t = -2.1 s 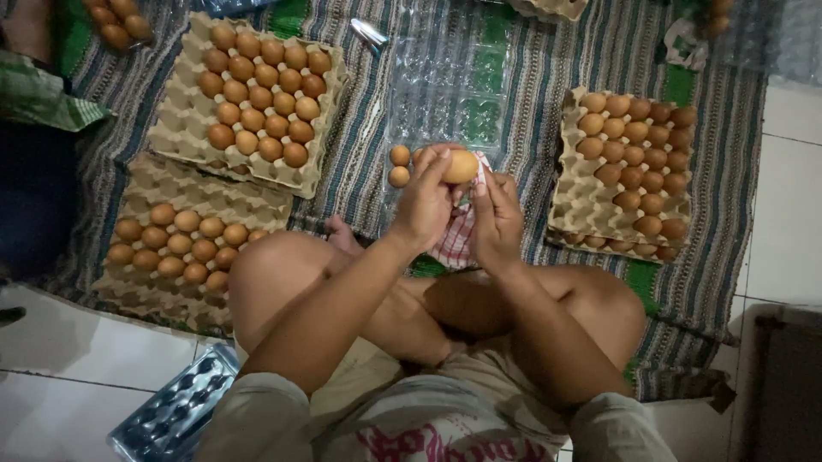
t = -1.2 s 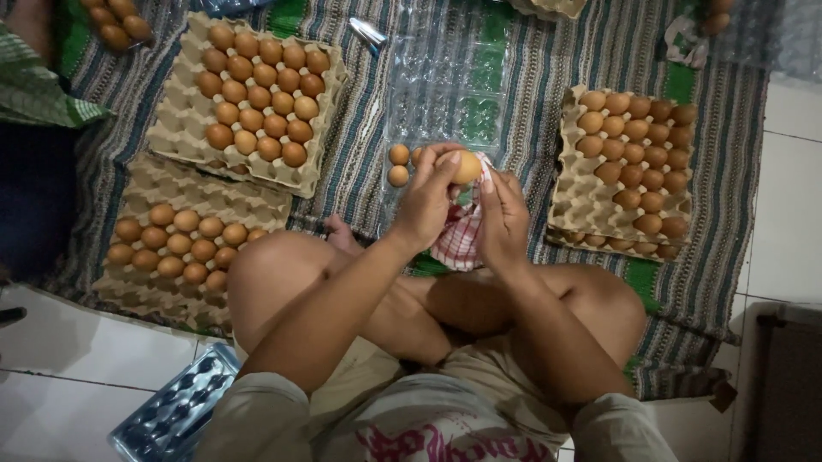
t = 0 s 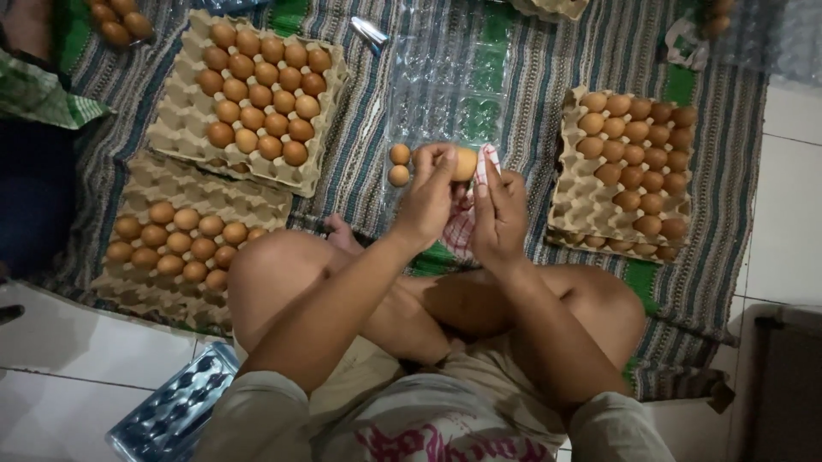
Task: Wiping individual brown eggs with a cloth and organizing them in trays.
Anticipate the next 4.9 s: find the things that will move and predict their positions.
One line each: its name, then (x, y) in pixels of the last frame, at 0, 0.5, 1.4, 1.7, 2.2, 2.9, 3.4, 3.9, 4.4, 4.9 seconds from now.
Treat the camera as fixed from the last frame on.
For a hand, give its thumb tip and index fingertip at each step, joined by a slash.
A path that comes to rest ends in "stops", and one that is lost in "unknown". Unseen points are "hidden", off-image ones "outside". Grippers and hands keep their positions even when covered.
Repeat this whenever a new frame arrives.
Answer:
red and white checkered cloth: (470, 209) (471, 211) (475, 177) (481, 178) (474, 211) (473, 177) (470, 176) (473, 177) (465, 227) (466, 222)
left hand: (449, 153)/(454, 153) (443, 148)/(452, 149) (451, 159)/(466, 141) (459, 161)/(475, 144) (447, 158)/(465, 149) (444, 149)/(474, 144) (437, 149)/(470, 147) (449, 149)/(480, 145) (458, 159)/(464, 153) (452, 153)/(465, 148)
right hand: (489, 190)/(492, 158) (495, 187)/(492, 156) (473, 194)/(468, 165) (481, 195)/(479, 163) (497, 185)/(495, 154) (472, 193)/(472, 166) (478, 191)/(473, 163) (484, 185)/(481, 160) (486, 181)/(482, 156) (489, 182)/(486, 154)

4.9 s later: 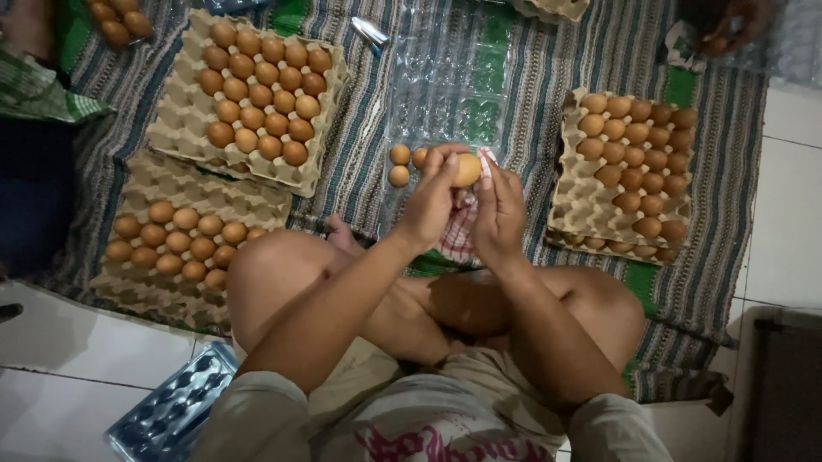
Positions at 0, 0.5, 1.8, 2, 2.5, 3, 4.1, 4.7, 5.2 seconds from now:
red and white checkered cloth: (466, 222) (474, 178) (475, 175) (473, 202) (472, 216) (483, 183) (473, 218) (477, 182) (477, 171)
right hand: (489, 182)/(486, 154) (473, 195)/(475, 164) (469, 196)/(470, 167) (488, 189)/(488, 158) (501, 176)/(493, 152) (458, 190)/(451, 173) (492, 174)/(485, 158) (486, 185)/(485, 155) (470, 196)/(473, 164)

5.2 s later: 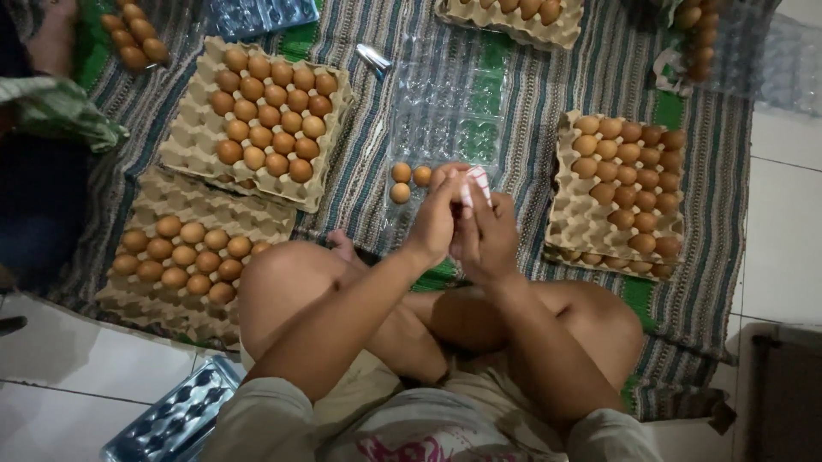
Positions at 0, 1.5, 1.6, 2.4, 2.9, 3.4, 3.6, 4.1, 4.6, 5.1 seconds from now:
red and white checkered cloth: (475, 189) (471, 194) (473, 190) (464, 229) (463, 224) (457, 243) (461, 194) (465, 192) (463, 190) (471, 187)
right hand: (469, 212)/(471, 182) (451, 218)/(450, 188) (463, 211)/(463, 182) (479, 200)/(477, 174) (475, 202)/(473, 174) (473, 206)/(474, 180) (457, 218)/(457, 186) (460, 215)/(463, 183) (461, 211)/(459, 180) (465, 209)/(467, 178)

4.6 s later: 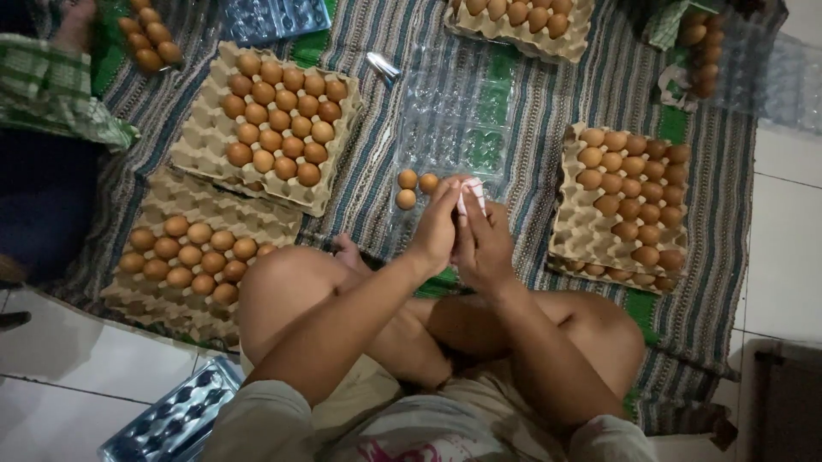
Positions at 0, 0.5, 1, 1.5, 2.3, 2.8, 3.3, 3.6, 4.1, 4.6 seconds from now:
red and white checkered cloth: (471, 198) (479, 195) (471, 237) (472, 236) (475, 199) (472, 237) (473, 225) (466, 205) (471, 245) (470, 235)
right hand: (468, 219)/(467, 189) (472, 217)/(475, 186) (486, 207)/(481, 184) (486, 208)/(482, 184) (473, 215)/(471, 190) (488, 209)/(486, 184) (488, 211)/(487, 184) (460, 231)/(457, 200) (489, 212)/(492, 188) (486, 213)/(485, 186)

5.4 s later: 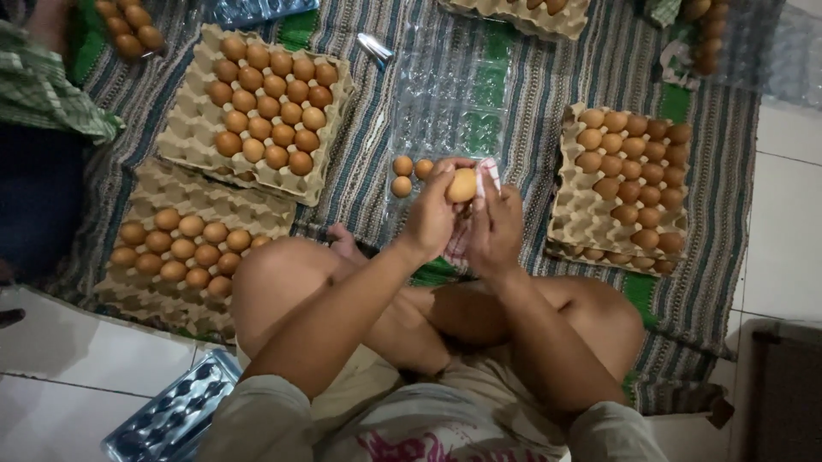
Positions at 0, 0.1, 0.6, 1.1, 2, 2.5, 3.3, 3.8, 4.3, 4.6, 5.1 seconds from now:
red and white checkered cloth: (473, 209) (469, 189) (474, 233) (464, 191) (474, 190) (483, 195) (469, 225) (466, 227) (476, 189) (474, 185) (471, 230)
right hand: (482, 202)/(486, 172) (451, 208)/(445, 182) (503, 187)/(495, 170) (457, 215)/(454, 182) (475, 204)/(474, 177) (454, 209)/(444, 203) (483, 197)/(483, 170) (484, 197)/(480, 169) (481, 199)/(478, 173) (470, 207)/(462, 179) (495, 190)/(488, 170)

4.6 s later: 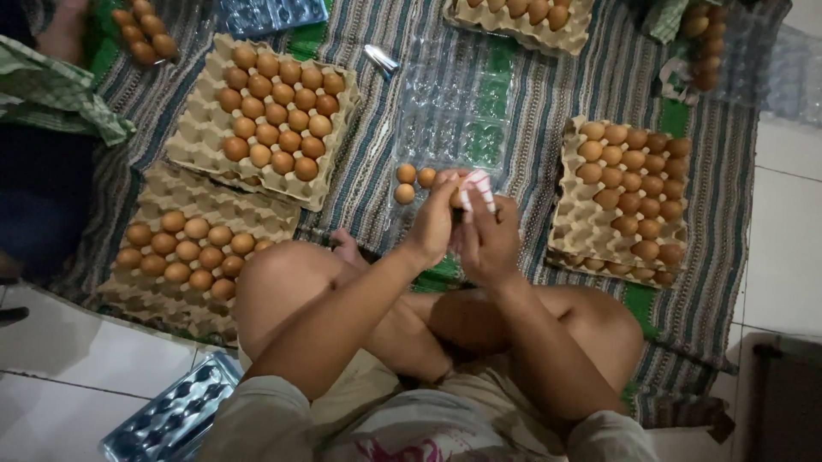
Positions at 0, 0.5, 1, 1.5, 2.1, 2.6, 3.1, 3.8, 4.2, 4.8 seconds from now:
red and white checkered cloth: (477, 193) (473, 237) (480, 192) (474, 192) (476, 193) (475, 216) (470, 236) (470, 229) (471, 197) (474, 218)
right hand: (473, 214)/(465, 187) (497, 198)/(490, 178) (480, 207)/(477, 181) (471, 216)/(469, 192) (472, 214)/(469, 192) (488, 208)/(486, 180) (490, 204)/(482, 179) (487, 201)/(482, 176) (463, 213)/(458, 188) (486, 204)/(483, 176)

